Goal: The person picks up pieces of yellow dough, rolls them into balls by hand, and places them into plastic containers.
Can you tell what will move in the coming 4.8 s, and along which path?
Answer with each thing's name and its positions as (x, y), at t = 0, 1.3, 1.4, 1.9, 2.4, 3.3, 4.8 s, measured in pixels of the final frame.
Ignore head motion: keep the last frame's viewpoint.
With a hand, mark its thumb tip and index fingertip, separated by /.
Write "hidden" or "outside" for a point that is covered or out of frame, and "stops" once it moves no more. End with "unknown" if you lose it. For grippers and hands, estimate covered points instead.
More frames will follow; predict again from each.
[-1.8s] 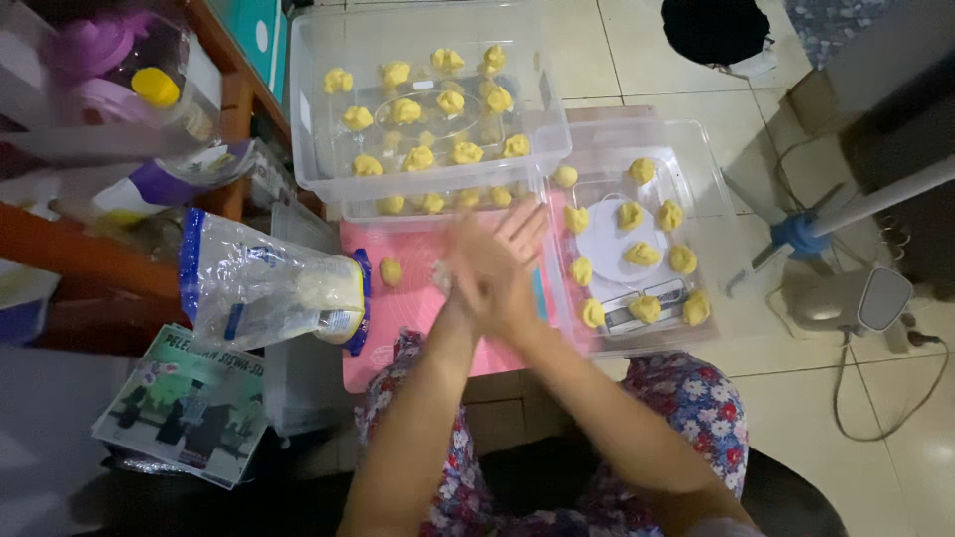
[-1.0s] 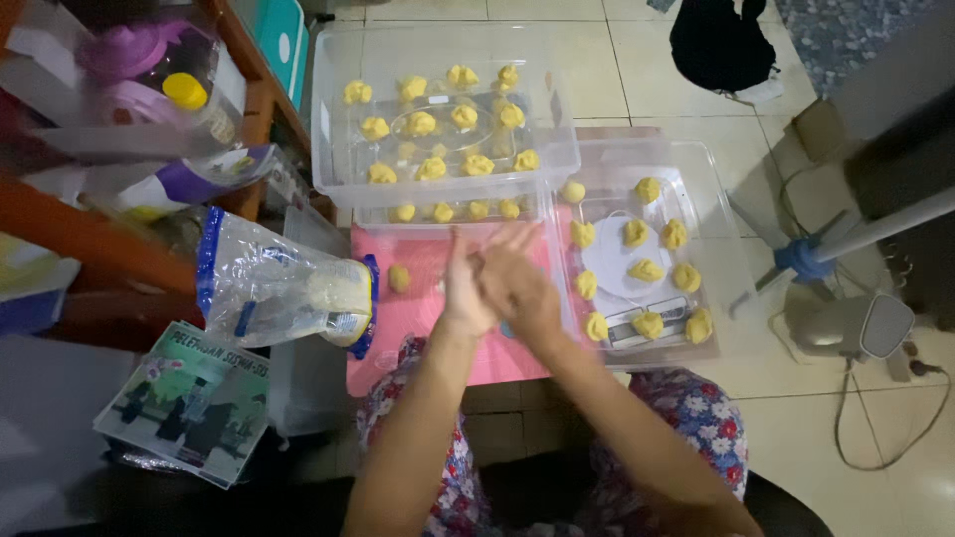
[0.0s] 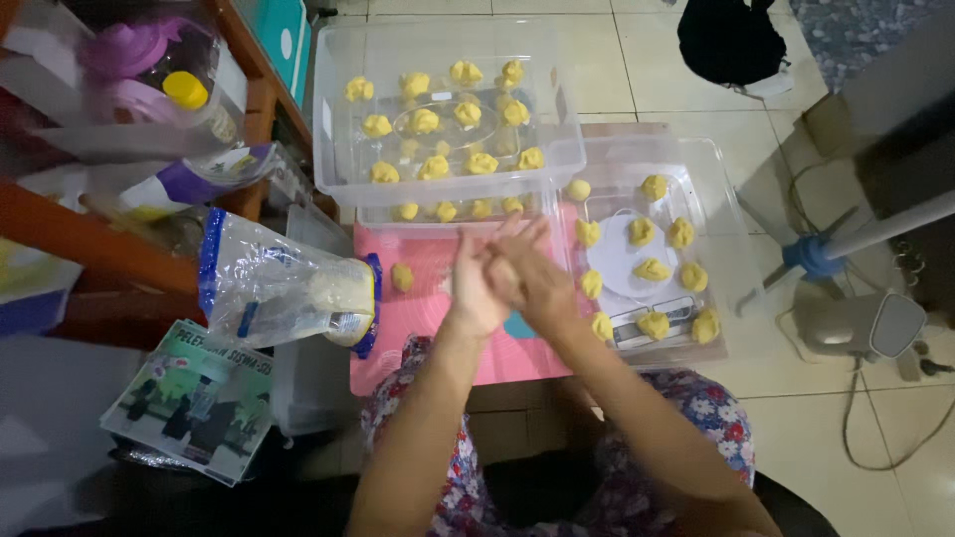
smooth yellow dough ball: hidden (509, 284) (523, 261) (498, 294) (520, 255) (502, 293) (510, 285)
left hand: (458, 228)/(519, 210) (462, 225)/(527, 204) (472, 229)/(543, 201) (462, 220)/(532, 196) (491, 206)/(544, 204) (466, 216)/(530, 199) (468, 221)/(532, 202)
right hand: (491, 272)/(497, 244) (494, 296)/(504, 264) (489, 252)/(504, 218) (472, 302)/(483, 274) (494, 257)/(509, 218) (475, 311)/(490, 270) (489, 304)/(508, 258)

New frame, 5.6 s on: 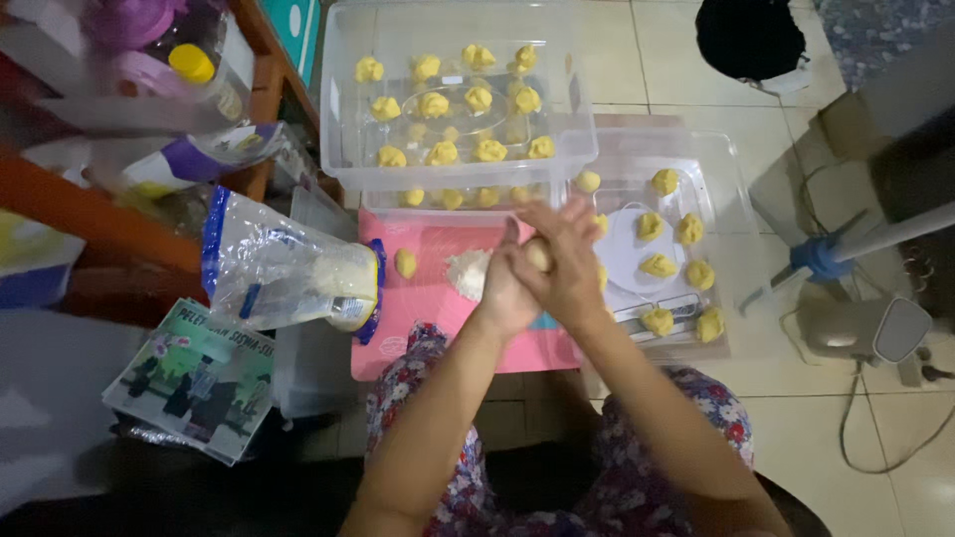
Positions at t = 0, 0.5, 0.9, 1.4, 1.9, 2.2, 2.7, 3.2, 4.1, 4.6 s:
smooth yellow dough ball: (537, 257) (513, 283) (512, 286) (535, 257) (518, 290) (524, 274) (525, 277) (531, 264) (521, 269) (510, 282)
left hand: (510, 217)/(569, 199) (484, 214)/(560, 196) (482, 214)/(540, 189) (507, 232)/(540, 204) (499, 212)/(559, 197) (497, 217)/(581, 207) (483, 214)/(543, 201) (493, 233)/(550, 213) (488, 215)/(551, 196) (490, 209)/(572, 194)
right hand: (487, 286)/(501, 243) (479, 302)/(493, 252) (490, 295)/(502, 253) (496, 286)/(509, 247) (479, 298)/(499, 257) (490, 270)/(505, 228) (514, 290)/(526, 255) (513, 270)/(520, 230) (496, 276)/(510, 240) (476, 289)/(488, 255)

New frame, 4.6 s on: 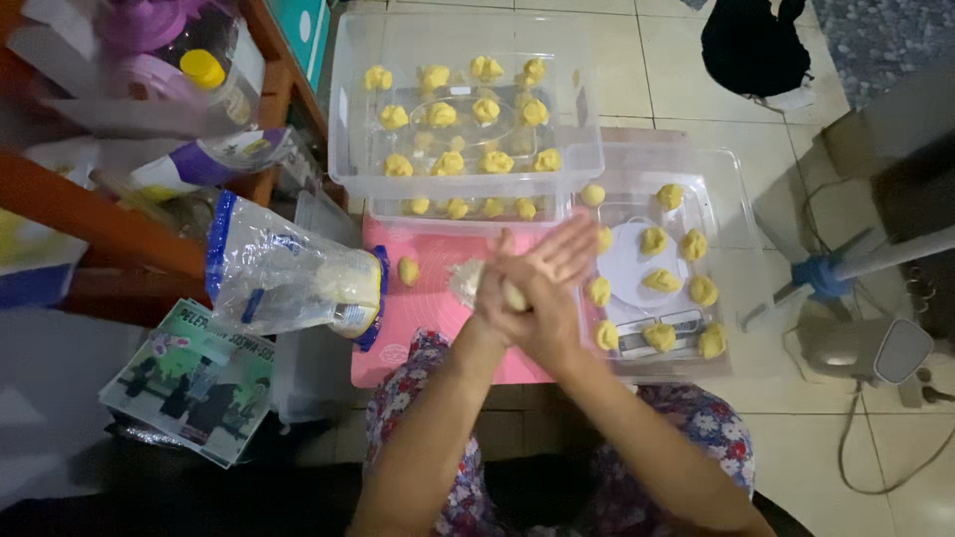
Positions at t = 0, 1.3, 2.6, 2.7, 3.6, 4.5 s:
smooth yellow dough ball: (515, 294) (532, 274) (571, 250) (574, 250) (572, 247) hidden
left hand: (496, 220)/(578, 206) (503, 232)/(584, 215) (562, 233)/(578, 240) (559, 240)/(572, 247) (557, 248)/(559, 219) (563, 238)/(569, 217)
right hand: (480, 299)/(493, 266) (487, 300)/(504, 252) (561, 267)/(577, 220) (568, 260)/(578, 222) (567, 256)/(580, 218) (575, 247)/(575, 222)

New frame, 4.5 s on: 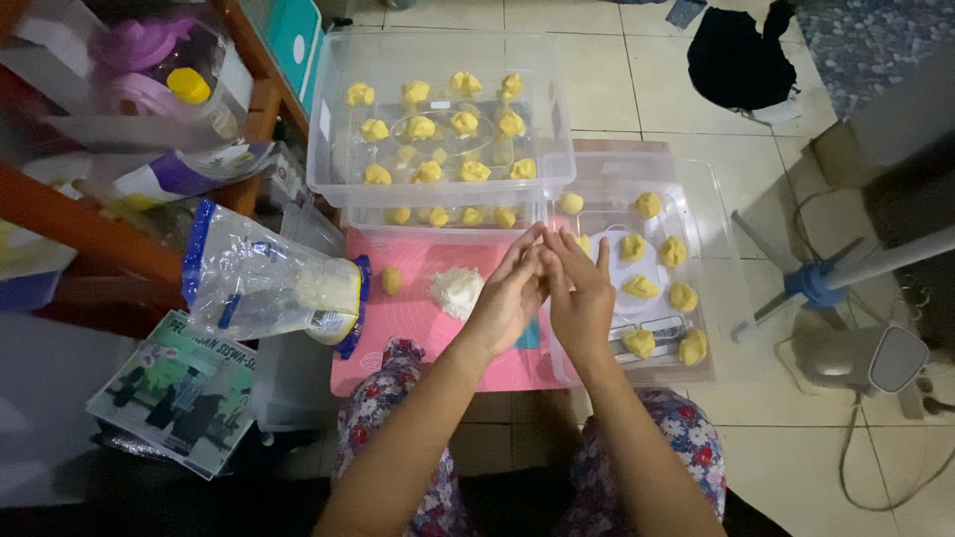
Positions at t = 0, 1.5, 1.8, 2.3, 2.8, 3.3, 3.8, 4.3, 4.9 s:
smooth yellow dough ball: hidden (539, 255) (534, 264) (523, 262) (529, 272) (525, 265) (526, 278) (524, 268) (511, 273)
left hand: (533, 247)/(541, 227) (526, 246)/(536, 232) (526, 234)/(543, 232) (514, 233)/(532, 236) (525, 236)/(541, 264) (512, 239)/(530, 238) (529, 238)/(550, 259) (513, 243)/(537, 236) (506, 241)/(527, 244)
right hand: (544, 255)/(543, 231) (536, 263)/(547, 245) (538, 261)/(545, 257) (530, 266)/(541, 247) (533, 282)/(531, 276) (520, 277)/(531, 262) (540, 277)/(533, 275) (519, 278)/(533, 269) (546, 266)/(535, 266)

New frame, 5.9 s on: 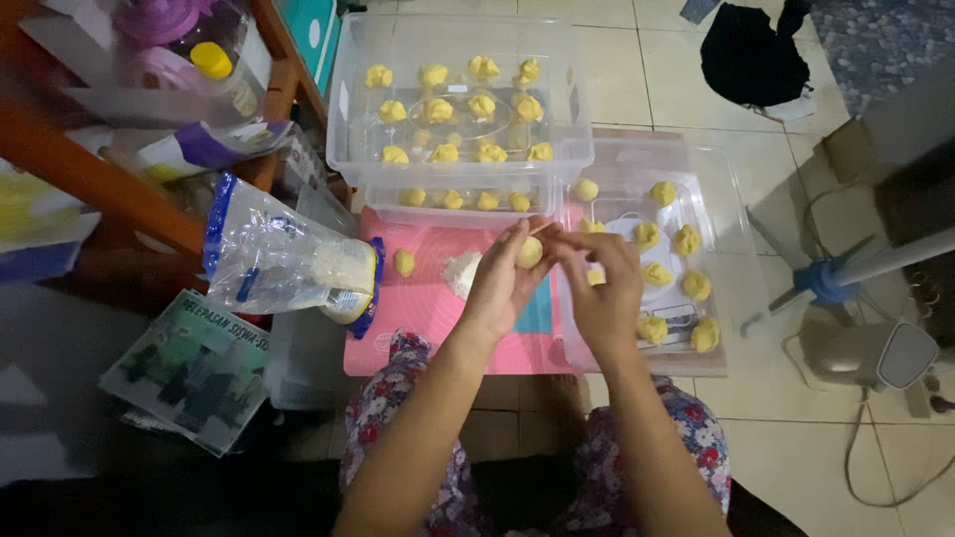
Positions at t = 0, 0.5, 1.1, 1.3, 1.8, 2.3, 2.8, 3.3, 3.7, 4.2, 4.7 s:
smooth yellow dough ball: (528, 252) (532, 253) (530, 250) (531, 253) (524, 254) (525, 254) (527, 261) (551, 234) (543, 233) (485, 264) (551, 231)
left hand: (523, 216)/(542, 217) (515, 211)/(546, 212) (528, 215)/(549, 224) (530, 219)/(553, 226) (525, 216)/(542, 225) (534, 215)/(550, 224) (536, 217)/(551, 223) (515, 216)/(539, 204) (538, 228)/(538, 218) (436, 189)/(457, 187) (418, 192)/(449, 185)
right hand: (549, 247)/(556, 239) (540, 254)/(548, 252) (534, 255)/(546, 244) (534, 256)/(544, 254) (555, 247)/(558, 245) (534, 252)/(535, 251) (532, 251)/(536, 247) (562, 244)/(561, 229) (552, 245)/(571, 219) (494, 267)/(495, 248) (476, 297)/(471, 289)

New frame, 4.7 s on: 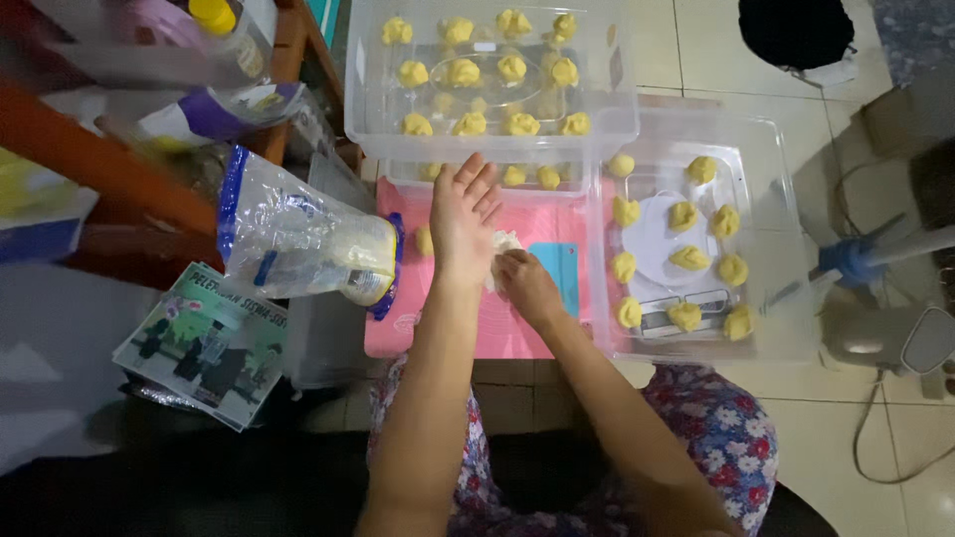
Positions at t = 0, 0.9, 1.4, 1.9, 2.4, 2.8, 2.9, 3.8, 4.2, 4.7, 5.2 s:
smooth yellow dough ball: (593, 212) (691, 159) (683, 167) stops
lumpy yellow dough piece: (701, 169) hidden hidden (711, 173) (688, 149) (591, 243) hidden hidden hidden hidden hidden
left hand: (447, 165)/(479, 156) (494, 180)/(519, 171) (501, 179)/(526, 173) (506, 177)/(532, 172) (575, 179)/(591, 174) (558, 186)/(571, 186) (540, 190)/(565, 183) (523, 204)/(585, 199) (550, 193)/(616, 206) (504, 197)/(585, 193) (578, 188)/(606, 218)
right hand: (497, 273)/(492, 265) (684, 167)/(688, 146) (700, 159)/(687, 144) (706, 173)/(709, 163) (692, 164)/(690, 127) (604, 228)/(611, 202) (565, 237)/(560, 232) (556, 226)/(552, 206) (532, 258)/(534, 241) (555, 276)/(542, 251) (540, 235)/(544, 213)

